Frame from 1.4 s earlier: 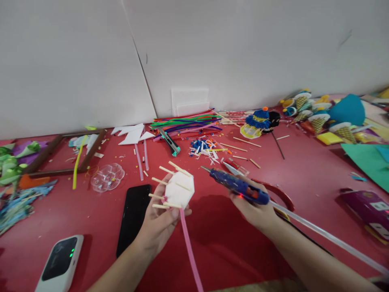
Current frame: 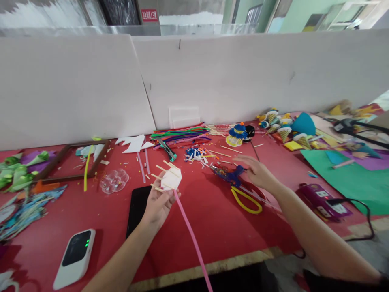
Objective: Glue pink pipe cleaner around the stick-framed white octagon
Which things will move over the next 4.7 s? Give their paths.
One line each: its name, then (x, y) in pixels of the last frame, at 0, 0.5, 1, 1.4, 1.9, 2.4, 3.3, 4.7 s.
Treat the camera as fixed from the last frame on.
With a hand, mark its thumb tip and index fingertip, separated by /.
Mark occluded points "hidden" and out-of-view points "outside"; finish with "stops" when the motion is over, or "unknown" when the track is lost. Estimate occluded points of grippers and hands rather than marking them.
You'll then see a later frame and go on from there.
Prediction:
pink pipe cleaner: (193, 237) (177, 201) (194, 235) stops
blue hot glue gun: (232, 175) (232, 175) (232, 175) (235, 177) (236, 174) (235, 174) (240, 176) (237, 178)

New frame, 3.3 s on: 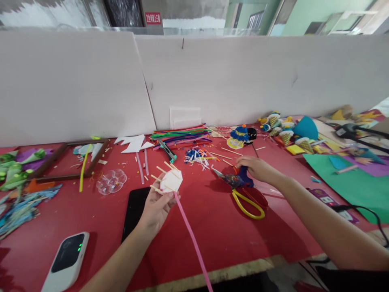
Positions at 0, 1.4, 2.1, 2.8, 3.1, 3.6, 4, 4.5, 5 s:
white octagon with wooden sticks: (171, 181) (170, 181) (172, 183) (177, 186) (179, 188) (178, 188) (175, 186) stops
pink pipe cleaner: (193, 238) (194, 237) (198, 221) (191, 195) (194, 196) (190, 198) (187, 196) (190, 193) (186, 196)
left hand: (175, 191)/(165, 174) (176, 190)/(165, 173) (181, 194)/(166, 175) (184, 198)/(169, 180) (187, 203)/(173, 184) (180, 201)/(170, 185) (179, 200)/(169, 185) (178, 200)/(168, 185) (180, 196)/(165, 178)
right hand: (249, 169)/(236, 171) (222, 168)/(222, 168) (186, 211)/(189, 206) (196, 195)/(195, 199) (194, 196)/(200, 205) (192, 200)/(189, 201) (194, 203)/(187, 200) (200, 198)/(196, 201) (195, 207)/(186, 203)

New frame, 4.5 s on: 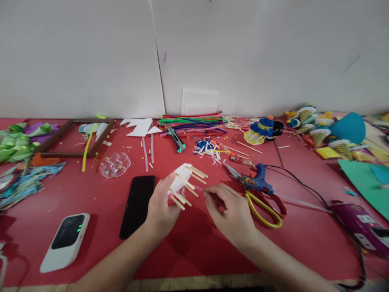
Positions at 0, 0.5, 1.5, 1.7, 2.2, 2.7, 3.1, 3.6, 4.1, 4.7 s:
white octagon with wooden sticks: (181, 178) (178, 177) (181, 179) (183, 179) (183, 179) (183, 179) (184, 180) (186, 184) (187, 187) (185, 180)
pink pipe cleaner: (198, 189) (193, 192) (188, 195) (187, 195) (187, 193) (189, 194) (190, 196) (192, 200) (191, 202) (189, 195)
left hand: (183, 193)/(173, 177) (186, 190)/(171, 168) (189, 192)/(176, 169) (191, 192)/(178, 170) (191, 191)/(177, 169) (190, 189)/(177, 169) (189, 195)/(181, 177) (188, 200)/(179, 176) (188, 202)/(176, 178) (193, 194)/(177, 170)
right hand: (208, 195)/(204, 198) (204, 206)/(193, 200) (198, 205)/(190, 196) (197, 204)/(189, 196) (198, 203)/(189, 196) (199, 204)/(189, 198) (199, 199)/(196, 205) (201, 200)/(200, 208) (199, 200)/(208, 216) (201, 205)/(194, 199)

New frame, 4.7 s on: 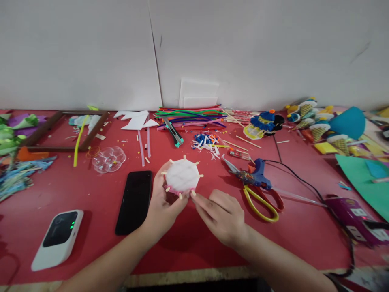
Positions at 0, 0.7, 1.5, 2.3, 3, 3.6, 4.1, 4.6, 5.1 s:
left hand: (190, 190)/(174, 165) (191, 190)/(176, 163) (191, 191)/(172, 176) (191, 191)/(177, 172) (192, 191)/(180, 168) (192, 191)/(181, 166) (192, 192)/(172, 164) (191, 192)/(167, 164) (190, 192)/(168, 164)
right hand: (198, 201)/(191, 195) (197, 199)/(190, 191) (201, 194)/(193, 192) (202, 196)/(193, 192) (209, 194)/(195, 193) (203, 198)/(193, 198) (201, 199)/(193, 200) (199, 198)/(197, 198) (201, 194)/(198, 195)

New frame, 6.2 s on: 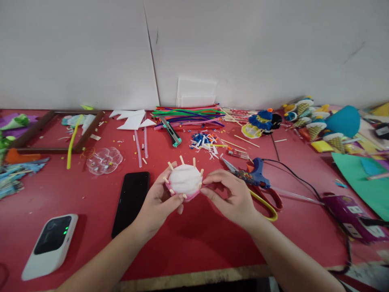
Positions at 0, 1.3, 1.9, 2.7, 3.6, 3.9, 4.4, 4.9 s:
pink pipe cleaner: (193, 195) (191, 192) (193, 194) (191, 194) (187, 199) stops
left hand: (186, 195)/(177, 163) (190, 196)/(178, 165) (193, 198)/(180, 163) (190, 199)/(177, 164) (191, 206)/(184, 167) (190, 203)/(180, 170) (188, 201)/(178, 166) (191, 204)/(173, 163)
right hand: (203, 190)/(203, 186) (198, 191)/(205, 194) (200, 192)/(206, 196) (201, 190)/(202, 192) (200, 194)/(198, 178) (201, 193)/(199, 180) (199, 196)/(198, 183) (198, 197)/(200, 186)

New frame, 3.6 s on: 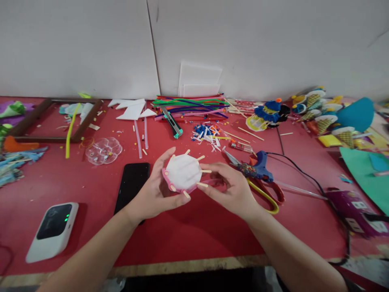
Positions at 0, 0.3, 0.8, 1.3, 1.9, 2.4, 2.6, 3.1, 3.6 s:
left hand: (191, 197)/(185, 158) (190, 194)/(180, 160) (188, 192)/(178, 156) (191, 195)/(173, 153) (189, 189)/(175, 162) (188, 189)/(178, 156) stops
right hand: (200, 185)/(198, 169) (201, 184)/(200, 171) (200, 187)/(199, 174) (199, 188)/(200, 177) (199, 190)/(201, 179) (201, 184)/(202, 174) stops

